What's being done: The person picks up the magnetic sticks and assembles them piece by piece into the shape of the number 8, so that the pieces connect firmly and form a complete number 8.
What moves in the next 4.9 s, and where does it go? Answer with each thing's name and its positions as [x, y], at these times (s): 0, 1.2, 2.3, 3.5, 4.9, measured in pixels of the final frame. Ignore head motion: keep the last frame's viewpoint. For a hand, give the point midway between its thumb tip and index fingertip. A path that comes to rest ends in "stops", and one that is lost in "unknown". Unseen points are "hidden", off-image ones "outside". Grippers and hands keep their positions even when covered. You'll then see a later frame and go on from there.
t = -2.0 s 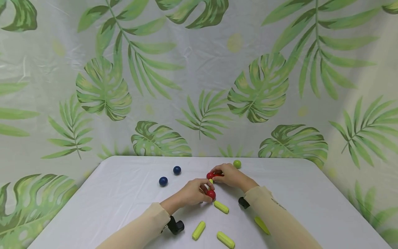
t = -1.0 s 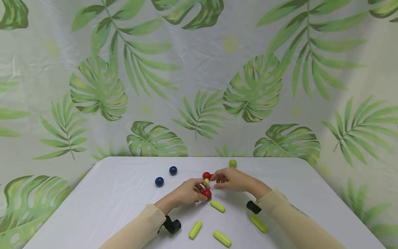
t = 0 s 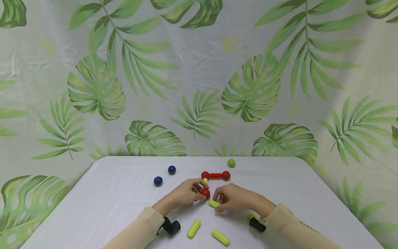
yellow magnetic stick: [216, 205] [219, 194] stops
right hand: [217, 205] [222, 195] [221, 195] [221, 194] [235, 161]

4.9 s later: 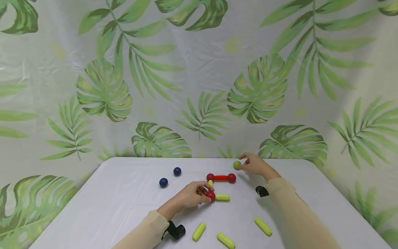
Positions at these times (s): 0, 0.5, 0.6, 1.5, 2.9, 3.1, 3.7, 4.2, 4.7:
green magnetic ball: [237, 165] [237, 165] [237, 165] [238, 165] [240, 182] [238, 187] [235, 196] stops
right hand: [241, 163] [241, 161] [240, 162] [241, 165] [243, 183] [241, 187] [237, 195] stops

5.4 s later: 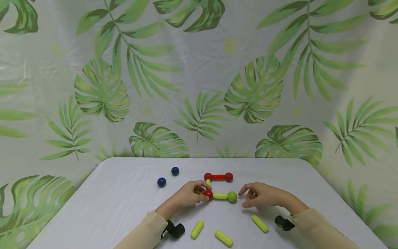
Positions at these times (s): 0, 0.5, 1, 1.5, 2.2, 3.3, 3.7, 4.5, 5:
yellow magnetic stick: [260, 223] [260, 223] [259, 223] [260, 224] [253, 210] [235, 184] [230, 184] stops
right hand: [243, 200] [253, 211] [259, 220] [260, 221] [253, 207] [237, 184] [233, 183] stops

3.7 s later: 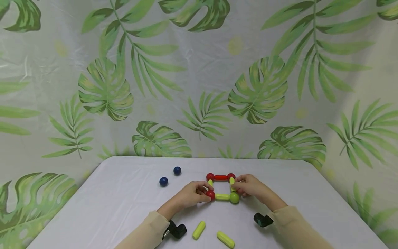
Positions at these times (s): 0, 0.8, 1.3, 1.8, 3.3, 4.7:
yellow magnetic stick: [223, 197] [223, 197] [223, 197] [223, 196] [220, 187] [218, 187]
green magnetic ball: [234, 198] [234, 198] [234, 198] [235, 196] [231, 189] hidden
left hand: [215, 194] [215, 194] [215, 194] [215, 193] [213, 185] [204, 221]
right hand: [235, 184] [235, 185] [235, 185] [235, 186] [234, 178] [214, 185]

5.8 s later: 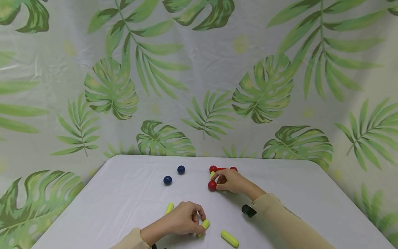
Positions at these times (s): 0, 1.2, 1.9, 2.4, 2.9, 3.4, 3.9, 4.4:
yellow magnetic stick: [203, 228] [208, 200] [211, 196] stops
left hand: [207, 225] [211, 198] [213, 194] [213, 194] [214, 193] [214, 193] [214, 193] [210, 188]

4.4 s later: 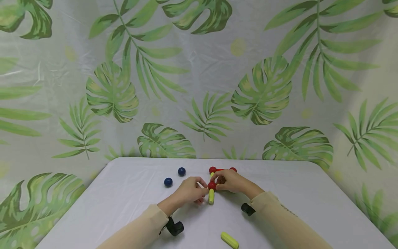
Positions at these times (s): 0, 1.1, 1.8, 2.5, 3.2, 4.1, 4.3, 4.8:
blue magnetic ball: [168, 182] [168, 182] [168, 182] [168, 182] [169, 182] [193, 194] [199, 200] [206, 210]
left hand: [210, 189] [173, 166] [172, 176] [173, 179] [175, 181] [199, 193] [203, 199] [210, 207]

